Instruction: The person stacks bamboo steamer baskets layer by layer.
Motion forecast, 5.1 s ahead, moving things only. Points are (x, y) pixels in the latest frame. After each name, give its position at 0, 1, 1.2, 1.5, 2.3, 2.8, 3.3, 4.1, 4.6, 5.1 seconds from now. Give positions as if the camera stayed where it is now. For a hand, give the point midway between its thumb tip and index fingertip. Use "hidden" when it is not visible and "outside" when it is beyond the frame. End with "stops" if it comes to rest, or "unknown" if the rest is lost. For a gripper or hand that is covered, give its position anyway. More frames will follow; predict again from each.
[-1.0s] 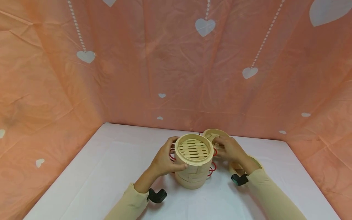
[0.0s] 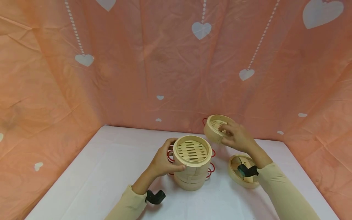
bamboo steamer basket with red handles: (219, 128) (211, 125) (209, 126) (204, 129) (197, 140) (194, 142) stops
left hand: (181, 153) (180, 152) (180, 151) (180, 151) (180, 152) (179, 152) (180, 152) (180, 152) (178, 149) (175, 143)
right hand: (219, 136) (215, 133) (212, 136) (208, 140) (201, 151) (198, 154) (197, 155) (196, 155) (199, 153) (212, 144)

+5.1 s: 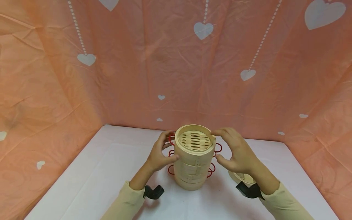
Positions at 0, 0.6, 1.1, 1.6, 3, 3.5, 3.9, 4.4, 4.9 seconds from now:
woven bamboo steamer lid: (245, 173) (245, 173) (245, 173) (245, 173) (245, 173) (244, 169) (244, 167) (242, 162) (239, 150)
right hand: (213, 144) (224, 146) (231, 153) (232, 163) (238, 180) (238, 181) (238, 176) (239, 171) (239, 160)

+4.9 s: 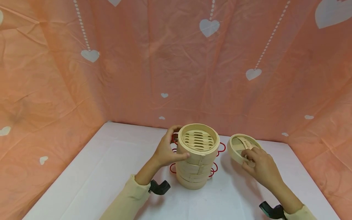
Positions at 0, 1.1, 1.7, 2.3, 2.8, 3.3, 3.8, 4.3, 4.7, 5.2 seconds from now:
woven bamboo steamer lid: (245, 150) (242, 134) (238, 126) (228, 121) (217, 122) (208, 126) (201, 130) (199, 132) stops
right hand: (242, 160) (241, 144) (237, 137) (228, 133) (219, 135) (211, 140) (205, 143) (203, 145) stops

